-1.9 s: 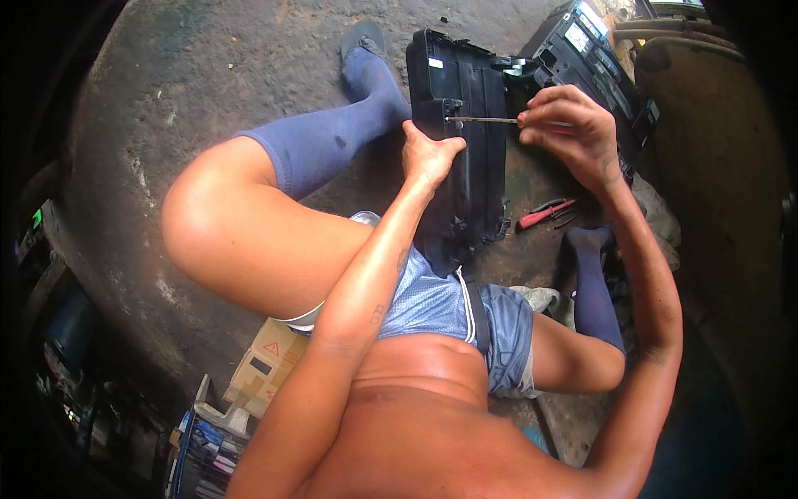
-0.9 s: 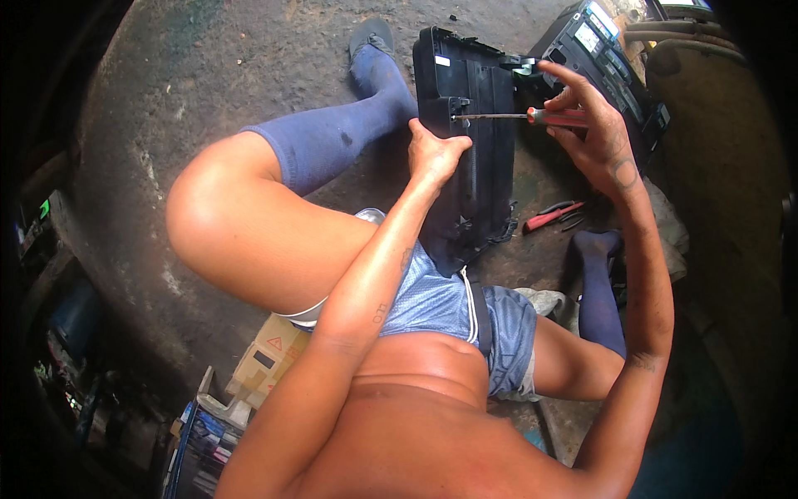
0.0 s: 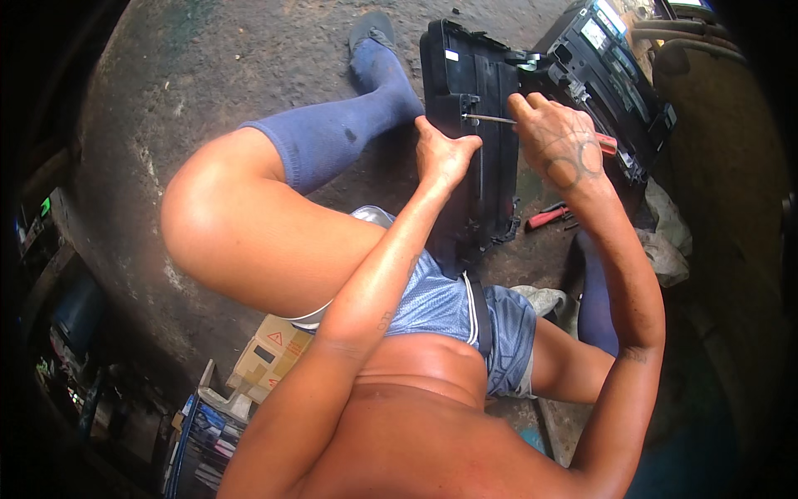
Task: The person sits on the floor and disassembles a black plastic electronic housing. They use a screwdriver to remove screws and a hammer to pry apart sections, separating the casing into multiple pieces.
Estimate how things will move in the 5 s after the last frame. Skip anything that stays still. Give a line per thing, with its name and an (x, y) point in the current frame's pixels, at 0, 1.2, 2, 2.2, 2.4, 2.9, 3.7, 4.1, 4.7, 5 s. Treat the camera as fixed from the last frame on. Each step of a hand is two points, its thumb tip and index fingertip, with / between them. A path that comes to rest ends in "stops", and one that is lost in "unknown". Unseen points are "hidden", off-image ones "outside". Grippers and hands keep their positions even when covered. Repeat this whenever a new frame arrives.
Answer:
black plastic housing panel: (474, 140) (469, 137) (445, 130) (443, 131) (444, 135) (436, 132) (442, 135) stops
red-handled screwdriver: (540, 130) (544, 141) (507, 211) (498, 223) (510, 242) (496, 257) (476, 250) stops
left hand: (475, 140)/(431, 124) (458, 134)/(416, 112) (418, 119)/(386, 77) (419, 117)/(386, 78) (424, 115)/(383, 84) (408, 109)/(388, 104) (414, 116)/(386, 108) (415, 116)/(388, 109) stops
right hand: (521, 124)/(524, 121) (554, 111)/(530, 126) (499, 212)/(494, 209) (493, 228)/(496, 217) (503, 262)/(506, 245) (504, 271)/(499, 251) (478, 254)/(476, 242) (470, 241)/(464, 236) (472, 244)/(479, 226) (478, 245)/(480, 250)

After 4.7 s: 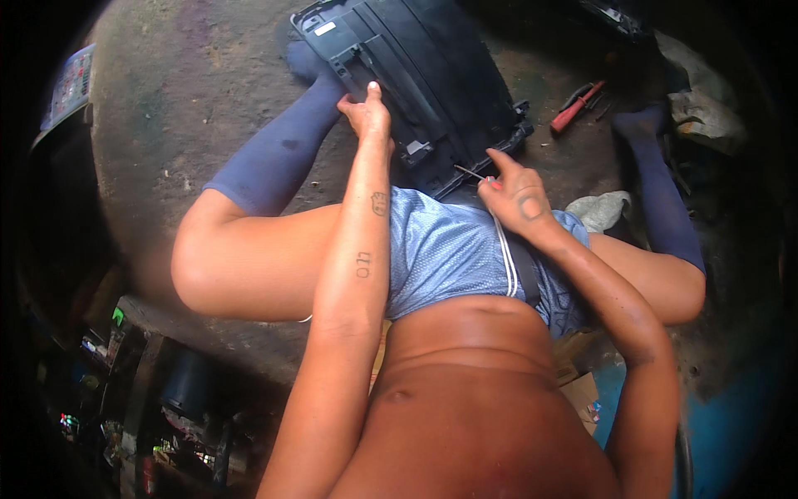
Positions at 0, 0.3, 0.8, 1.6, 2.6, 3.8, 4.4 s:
right hand: (488, 181)/(489, 158) (495, 179)/(503, 184) (490, 195)/(487, 163) (498, 176)/(477, 136) (482, 170)/(483, 172) (460, 187)/(463, 172) (465, 193)/(461, 171)

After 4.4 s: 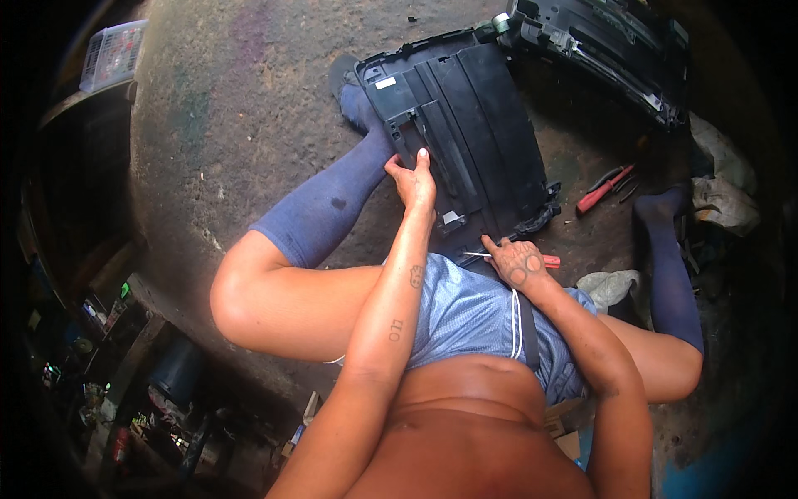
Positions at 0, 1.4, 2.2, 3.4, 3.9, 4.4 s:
black plastic housing panel: hidden (456, 144) (445, 148) (438, 148) (440, 147) (445, 141)
red-handled screwdriver: (514, 258) (598, 221) (594, 203) (567, 223) (565, 221) (560, 225)
right hand: (488, 260)/(488, 239) (591, 194)/(582, 194) (592, 207)/(596, 209) (570, 216)/(573, 222) (569, 215)/(572, 221) (564, 237)/(561, 236)

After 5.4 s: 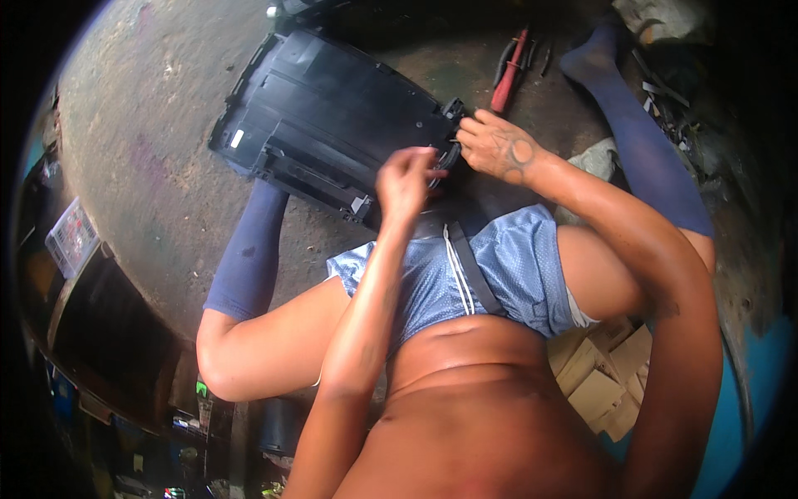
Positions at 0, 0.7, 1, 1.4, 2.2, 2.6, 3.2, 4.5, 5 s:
red-handled screwdriver: (465, 142) (479, 145) (484, 139) (483, 144) (481, 141) (508, 132) (489, 120) (486, 111) (482, 109)
left hand: (417, 149)/(420, 152) (471, 145)/(480, 144) (465, 137)/(480, 137) (467, 136)/(480, 131) (465, 138)/(477, 133) (488, 122)/(509, 132) (483, 120)/(491, 119) (475, 110)/(479, 106) (471, 114)/(472, 102)
right hand: (474, 159)/(477, 159) (484, 146)/(481, 123) (495, 157)/(484, 145) (496, 164)/(495, 137) (493, 148)/(493, 138) (517, 156)/(501, 140) (499, 120)/(502, 120) (486, 119)/(497, 101) (503, 115)/(493, 108)

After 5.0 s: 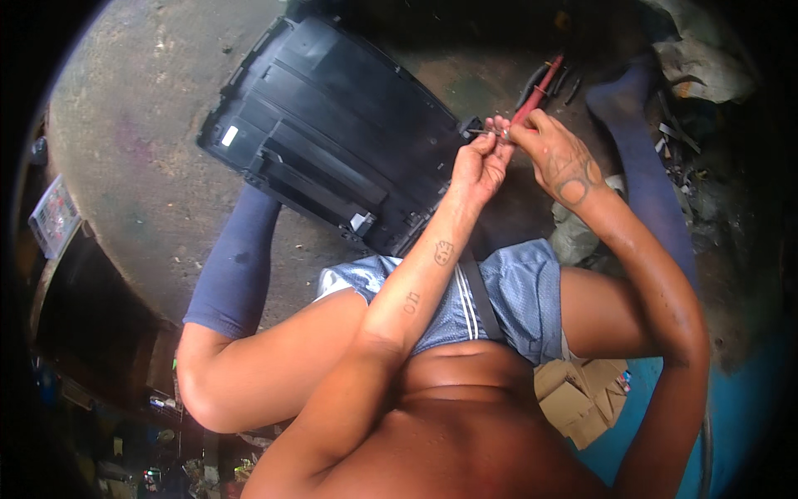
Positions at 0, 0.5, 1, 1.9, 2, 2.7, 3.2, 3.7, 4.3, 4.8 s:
black plastic housing panel: (334, 133) (334, 133) (334, 133) (337, 127) (335, 124) (271, 110) (274, 141) (282, 145) (213, 132) (261, 136)
red-handled screwdriver: (504, 133) (503, 140) (503, 136) (621, 138) (624, 167) (706, 220) (710, 223) (705, 214) (716, 225) (695, 225)
left hand: (488, 133)/(491, 120) (484, 133)/(491, 131) (478, 121)/(484, 126) (311, 187)/(314, 194) (302, 174)/(307, 170) (274, 106)/(220, 115) (212, 161)/(172, 160) (238, 160)/(236, 151) (262, 278)/(208, 254) (269, 258)/(234, 243)
right hand: (528, 149)/(519, 138) (519, 156)/(516, 127) (523, 153)/(504, 129) (634, 152)/(624, 149) (639, 182)/(625, 176) (720, 238)/(705, 205) (721, 240)/(709, 209) (708, 233)/(697, 196) (715, 249)/(703, 202) (691, 254)/(682, 206)

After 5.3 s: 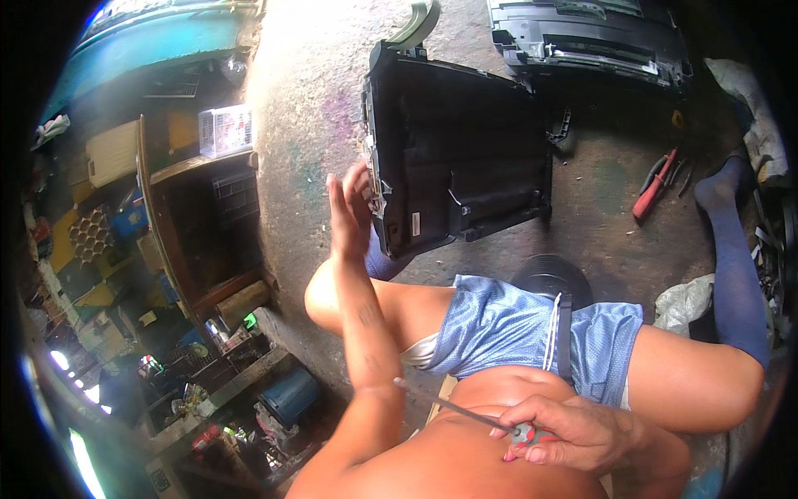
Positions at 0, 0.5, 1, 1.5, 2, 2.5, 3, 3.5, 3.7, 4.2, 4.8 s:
black plastic housing panel: (459, 150) (463, 168) (502, 213) (515, 199) (504, 185) (477, 215) (499, 174) (521, 170) (522, 173) (538, 200) (529, 190)
red-handled screwdriver: (501, 427) (555, 389) (652, 187) (638, 136) (629, 106) (623, 132) (561, 115) (557, 137) (559, 142) (583, 144) (603, 111)
left hand: (328, 171)/(366, 155) (400, 135)/(389, 102) (439, 195)/(396, 144) (446, 99)/(422, 108) (409, 105)/(416, 97) (370, 132)/(374, 126) (429, 100)/(435, 95) (464, 94)/(468, 83) (462, 94)/(469, 84) (496, 96)/(496, 82) (509, 53)/(502, 59)
right hand: (534, 451)/(509, 424) (558, 409)/(540, 380) (655, 209)/(655, 190) (644, 148)/(643, 140) (642, 114)/(635, 101) (632, 133)/(629, 131) (586, 128)/(562, 112) (586, 150)/(562, 136) (583, 152)/(559, 144) (599, 170)/(588, 155) (629, 109)/(621, 117)

